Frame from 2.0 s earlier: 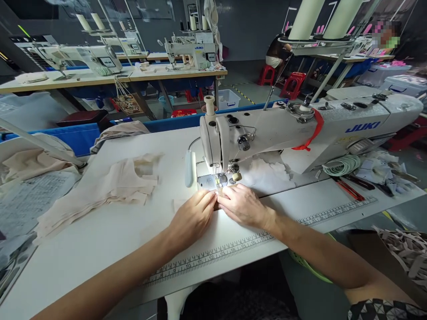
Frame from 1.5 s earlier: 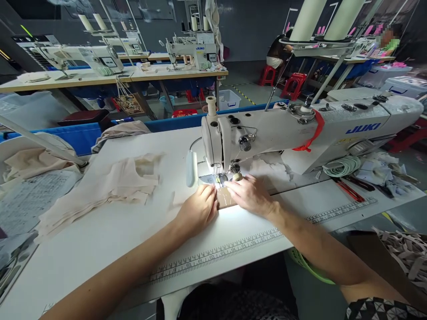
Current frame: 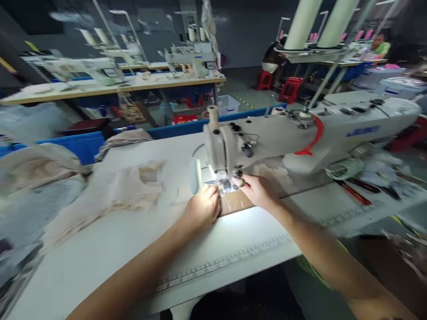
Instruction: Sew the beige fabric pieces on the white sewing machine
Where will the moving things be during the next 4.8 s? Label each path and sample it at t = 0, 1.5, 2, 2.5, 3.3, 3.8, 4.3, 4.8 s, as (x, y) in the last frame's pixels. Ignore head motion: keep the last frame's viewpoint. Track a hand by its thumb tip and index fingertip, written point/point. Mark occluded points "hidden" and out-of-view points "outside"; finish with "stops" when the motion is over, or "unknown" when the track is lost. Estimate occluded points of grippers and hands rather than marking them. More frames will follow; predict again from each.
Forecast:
beige fabric piece: (185, 201) hidden hidden (143, 247) stops
beige fabric piece: hidden hidden hidden hidden (119, 203) (108, 214) (165, 258) (191, 242)

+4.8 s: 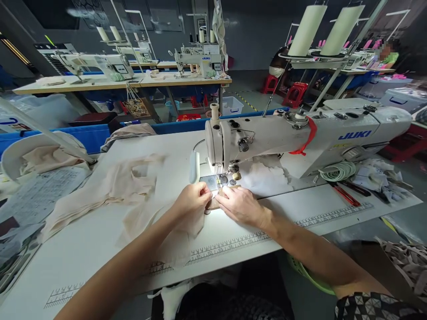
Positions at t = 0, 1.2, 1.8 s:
beige fabric piece: (183, 229) (169, 223) (171, 213)
left hand: (212, 193)/(208, 198) (213, 207)/(219, 198) (216, 195)/(221, 190)
right hand: (221, 202)/(222, 201) (223, 202)/(218, 198) (237, 184)/(236, 190)

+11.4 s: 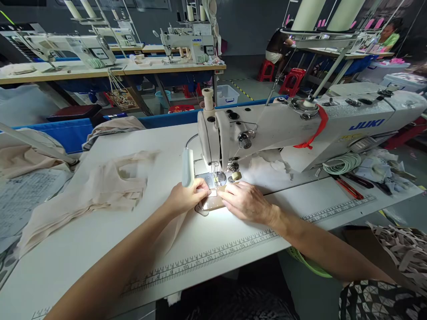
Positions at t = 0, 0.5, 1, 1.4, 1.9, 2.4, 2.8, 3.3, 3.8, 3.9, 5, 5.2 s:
beige fabric piece: (175, 229) (172, 235) (177, 211) (180, 205) (181, 203) (181, 198) (178, 200) (176, 234) (172, 243) (176, 248) (122, 232) (122, 232)
beige fabric piece: hidden hidden hidden hidden hidden hidden hidden hidden hidden hidden (69, 217) (119, 247)
small sheer white fabric piece: (216, 196) (215, 195) (215, 194) hidden hidden hidden hidden (209, 193) (207, 194) (209, 197) hidden hidden
left hand: (207, 192)/(204, 195) (206, 190)/(207, 192) (212, 206)/(214, 195) (217, 196)/(217, 187) (216, 196)/(216, 186) (215, 195)/(217, 187) (212, 189)/(215, 182) (202, 199)/(195, 212) (185, 202)/(183, 211) (186, 206)/(185, 213) (51, 177)/(65, 179) (122, 203)/(126, 204)
right hand: (225, 199)/(222, 198) (217, 202)/(217, 199) (221, 196)/(218, 193) (231, 181)/(231, 185) (230, 177)/(230, 181) (230, 173)/(234, 180) (232, 173)/(235, 181) (209, 206)/(216, 194) (215, 201)/(211, 189) (210, 206)/(212, 190) (224, 193)/(218, 196) (221, 203)/(216, 203)

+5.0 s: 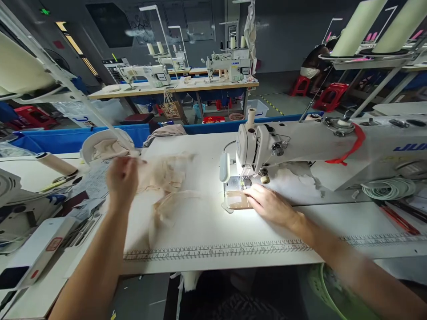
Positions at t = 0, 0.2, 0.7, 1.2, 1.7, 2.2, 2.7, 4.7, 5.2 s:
beige fabric piece: (139, 191) (167, 220) (205, 218) (209, 217) (208, 216) (198, 211) (199, 205) hidden hidden
left hand: (136, 161)/(140, 164) (173, 186)/(173, 189) (231, 191)/(226, 197) (235, 194)/(231, 195) (234, 192)/(231, 196) (235, 206)/(242, 199) (240, 197)/(243, 194) (223, 185)/(219, 189) unknown
right hand: (249, 196)/(242, 198) (245, 204)/(240, 204) (240, 203)/(242, 201) (249, 199)/(246, 199) (243, 201)/(241, 198) (243, 203)/(240, 197) (255, 187)/(253, 191) unknown

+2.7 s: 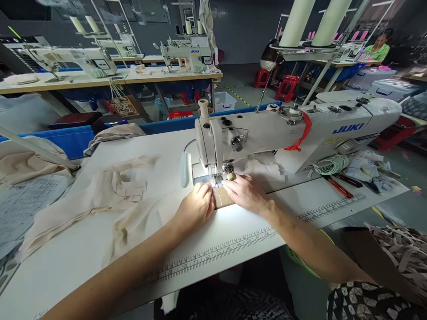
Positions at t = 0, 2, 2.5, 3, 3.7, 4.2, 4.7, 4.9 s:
beige fabric piece: (167, 216) hidden hidden outside (184, 287) hidden hidden hidden
left hand: (213, 197)/(216, 193) (194, 187)/(191, 192) unknown

